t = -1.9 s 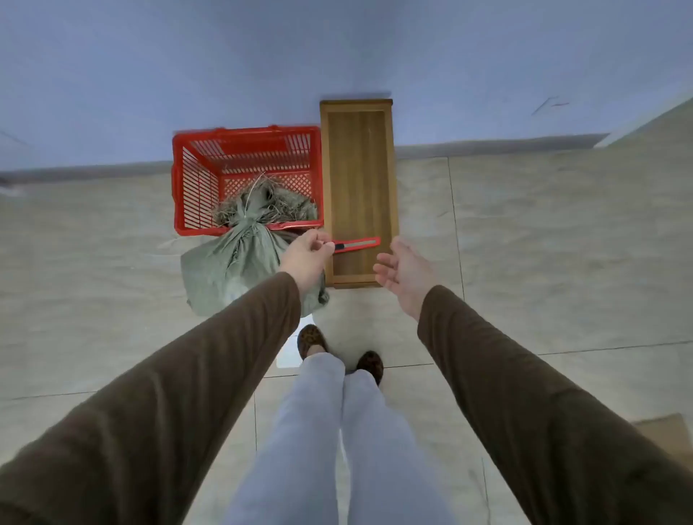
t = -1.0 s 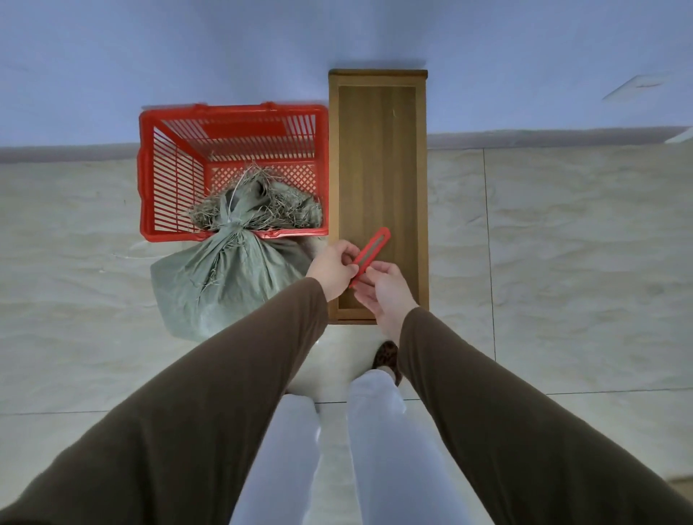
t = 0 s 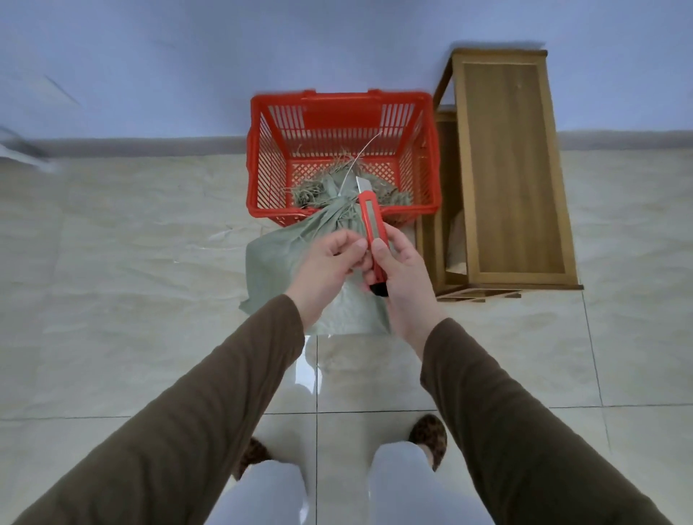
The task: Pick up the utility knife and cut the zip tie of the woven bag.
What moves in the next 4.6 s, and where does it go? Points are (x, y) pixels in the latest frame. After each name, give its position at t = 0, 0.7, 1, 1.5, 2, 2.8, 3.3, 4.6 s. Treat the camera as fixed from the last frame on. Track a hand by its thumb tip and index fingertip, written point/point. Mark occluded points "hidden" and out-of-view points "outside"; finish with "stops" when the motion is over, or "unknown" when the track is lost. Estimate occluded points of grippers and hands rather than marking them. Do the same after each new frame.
red utility knife: (374, 238) (364, 216) (364, 217) (377, 208) (362, 222) (359, 236) (350, 242) (357, 236)
green woven bag: (303, 254) (340, 269) (335, 263) (343, 254) (341, 277) (335, 275) (334, 276) (341, 278)
left hand: (361, 247)/(367, 255) (325, 203)/(327, 208) (338, 223)/(343, 214) (332, 230)/(326, 216) (352, 243)/(349, 206) (329, 224)/(303, 197) (333, 234)/(320, 208) (337, 231)/(326, 213)
right hand: (375, 243)/(368, 227) (358, 210)/(359, 212) (343, 217)/(339, 215) (352, 222)/(348, 212) (349, 229)/(333, 234) (358, 241)/(359, 242) (348, 245)/(347, 246) (356, 236)/(356, 233)

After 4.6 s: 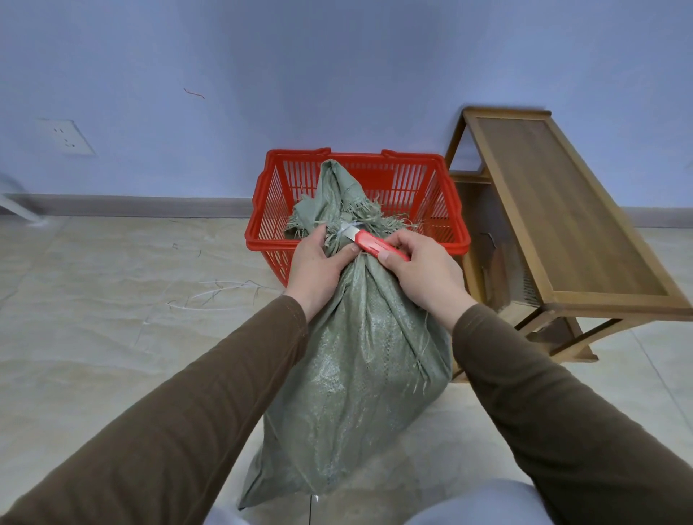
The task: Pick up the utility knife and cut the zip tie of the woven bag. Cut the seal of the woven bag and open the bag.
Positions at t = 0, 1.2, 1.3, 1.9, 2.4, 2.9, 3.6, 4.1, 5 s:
red utility knife: (382, 250) (390, 288) (388, 287) (463, 177) (391, 249) (398, 259) (397, 261) (381, 275) (425, 201)
green woven bag: (352, 341) (351, 350) (350, 351) (315, 340) (342, 353) (349, 354) (354, 366) (351, 362) (348, 312)
white zip tie: (344, 227) hidden hidden hidden hidden (412, 191) (239, 206) hidden hidden
left hand: (357, 240)/(343, 224) (367, 253)/(352, 232) (368, 256)/(359, 237) (305, 258)/(302, 249) (363, 260)/(360, 216) (350, 238)/(321, 219) (193, 215)/(196, 205) (304, 236)/(300, 255) (268, 150)/(329, 180)
right hand: (381, 248)/(381, 247) (367, 263)/(366, 272) (369, 260)/(366, 272) (434, 191)/(433, 198) (355, 239)/(364, 236) (370, 234)/(374, 240) (373, 232)/(370, 235) (379, 238)/(353, 246) (402, 143)/(397, 172)

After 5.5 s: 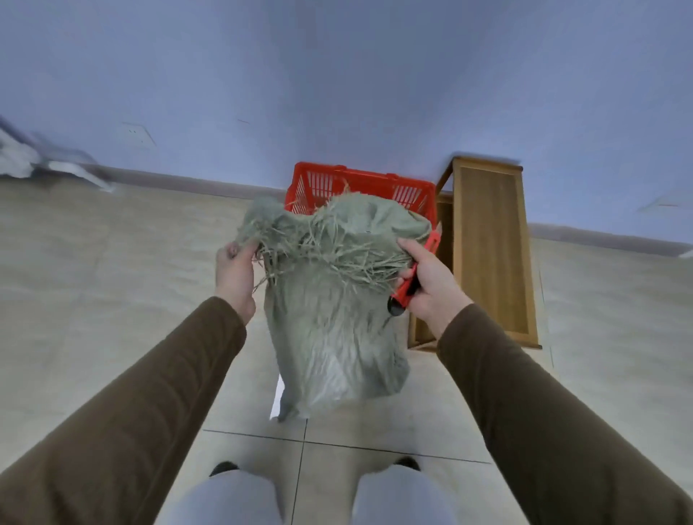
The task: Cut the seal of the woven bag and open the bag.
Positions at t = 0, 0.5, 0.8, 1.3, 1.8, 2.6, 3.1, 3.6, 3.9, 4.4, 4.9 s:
red utility knife: (415, 273) (524, 355) (481, 293) (520, 330) (503, 337) (493, 340) (511, 325) (534, 334) (539, 338) (454, 314) (484, 328)
green woven bag: (334, 303) (406, 297) (406, 326) (417, 334) (389, 325) (397, 307) (397, 314) (429, 327) (420, 335) (409, 349) (413, 378)
left hand: (264, 239)/(252, 242) (425, 302)/(425, 298) (414, 344)/(409, 315) (393, 308)/(360, 337) (395, 344)/(405, 335) (435, 347)/(431, 324) (452, 323)/(447, 335) (428, 304)/(377, 299) (424, 374)/(392, 347) (414, 388)/(410, 326) (426, 344)/(354, 320)
right hand: (393, 242)/(396, 246) (483, 312)/(492, 329) (492, 311)/(454, 268) (462, 328)/(498, 324) (458, 314)/(467, 311) (456, 304)/(453, 308) (474, 293)/(476, 299) (481, 291)/(507, 314) (491, 300)/(512, 318) (438, 336)/(430, 307) (441, 293)/(446, 306)

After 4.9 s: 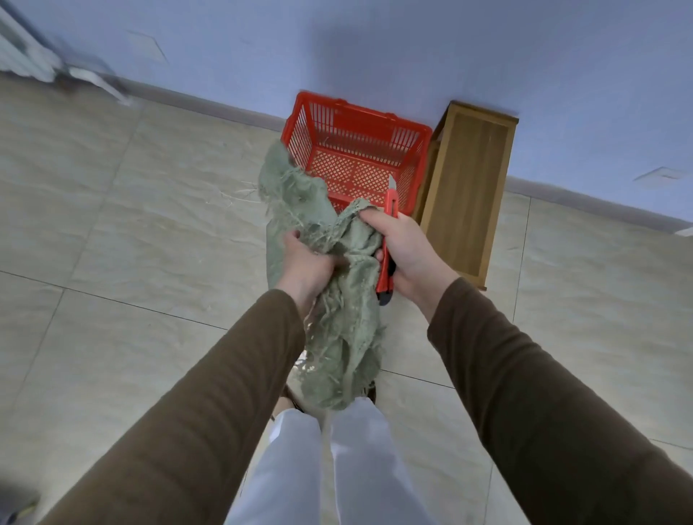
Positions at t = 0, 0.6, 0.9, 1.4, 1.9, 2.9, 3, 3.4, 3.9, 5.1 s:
red utility knife: (388, 244) (343, 233) (384, 247) (402, 255) (370, 252) (393, 233) (387, 226) (357, 247) (383, 301) (372, 286)
green woven bag: (334, 276) (335, 276) (329, 278) (335, 278) (327, 275) (334, 267) (332, 264) (336, 258) (340, 262) (344, 263)
left hand: (350, 254)/(303, 232) (331, 227)/(341, 250) (312, 276)/(292, 273) (293, 252)/(315, 257) (301, 287)/(299, 273) (348, 300)/(351, 298) (339, 296)/(349, 290) (344, 278)/(350, 284) (344, 269)/(354, 278) (355, 289)/(362, 281)
right hand: (359, 213)/(361, 223) (334, 249)/(336, 184) (350, 231)/(362, 239) (375, 222)/(382, 234) (353, 263)/(367, 270) (369, 241)/(391, 244) (368, 238)/(382, 239) (360, 258)/(365, 279) (373, 287)/(360, 289) (370, 288)/(365, 294)

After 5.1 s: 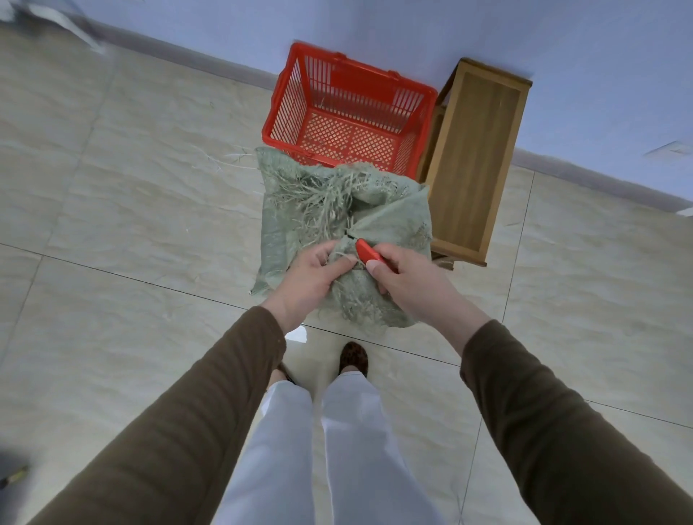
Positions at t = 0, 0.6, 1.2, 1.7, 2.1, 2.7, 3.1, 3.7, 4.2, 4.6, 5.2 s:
red utility knife: (371, 258) (379, 192) (391, 222) (384, 240) (325, 234) (378, 185) (401, 170) (353, 207) (346, 208) (362, 195) (371, 191)
green woven bag: (341, 233) (330, 245) (324, 246) (326, 258) (310, 263) (320, 251) (323, 253) (329, 263) (330, 273) (334, 272) (333, 262)
left hand: (352, 261)/(360, 253) (312, 271)/(323, 280) (275, 276)/(294, 272) (300, 228)/(285, 222) (315, 241)/(316, 235) (284, 226)/(283, 221) (298, 220)/(311, 231) (301, 224)/(294, 195) (298, 242)/(297, 234) (299, 234)/(311, 233) (319, 237)/(302, 240)
right hand: (369, 259)/(363, 266) (383, 192)/(383, 204) (379, 237)/(385, 247) (369, 264)/(374, 273) (317, 262)/(333, 198) (355, 189)/(360, 210) (370, 185)/(388, 160) (342, 225)/(344, 232) (349, 228)/(343, 212) (353, 216)/(346, 206) (348, 201)/(351, 211)

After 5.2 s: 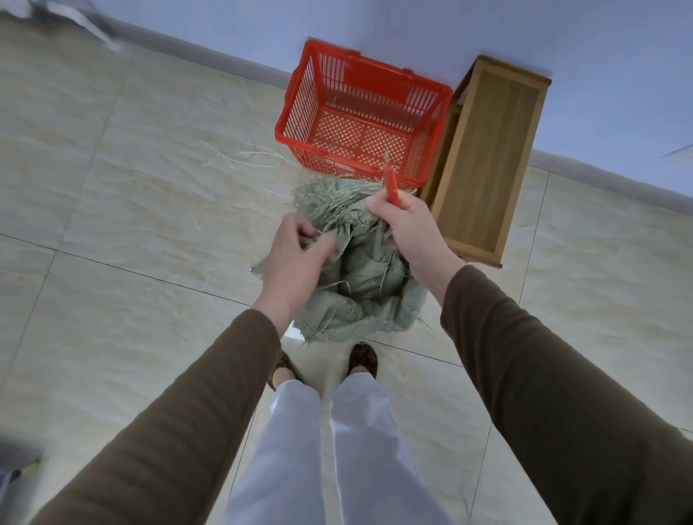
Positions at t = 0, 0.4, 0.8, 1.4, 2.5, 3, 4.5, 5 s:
red utility knife: (392, 189) (404, 199) (404, 201) (372, 251) (407, 263) (360, 170) (336, 257) (339, 249)
green woven bag: (352, 262) (355, 274) (355, 264) (351, 267) (331, 242) (343, 257) (345, 238) (346, 231)
left hand: (338, 236)/(320, 239) (340, 253)/(325, 246) (327, 239)/(326, 234) (345, 251)/(337, 251) (274, 236)/(281, 231) (331, 239)/(318, 231) (315, 222)/(309, 243) (321, 214)/(308, 248)
right hand: (368, 199)/(371, 210) (383, 201)/(384, 217) (387, 206)/(403, 209) (376, 256)/(383, 261) (410, 274)/(421, 278) (345, 194)/(359, 200) (337, 263)/(343, 277) (341, 256)/(345, 266)

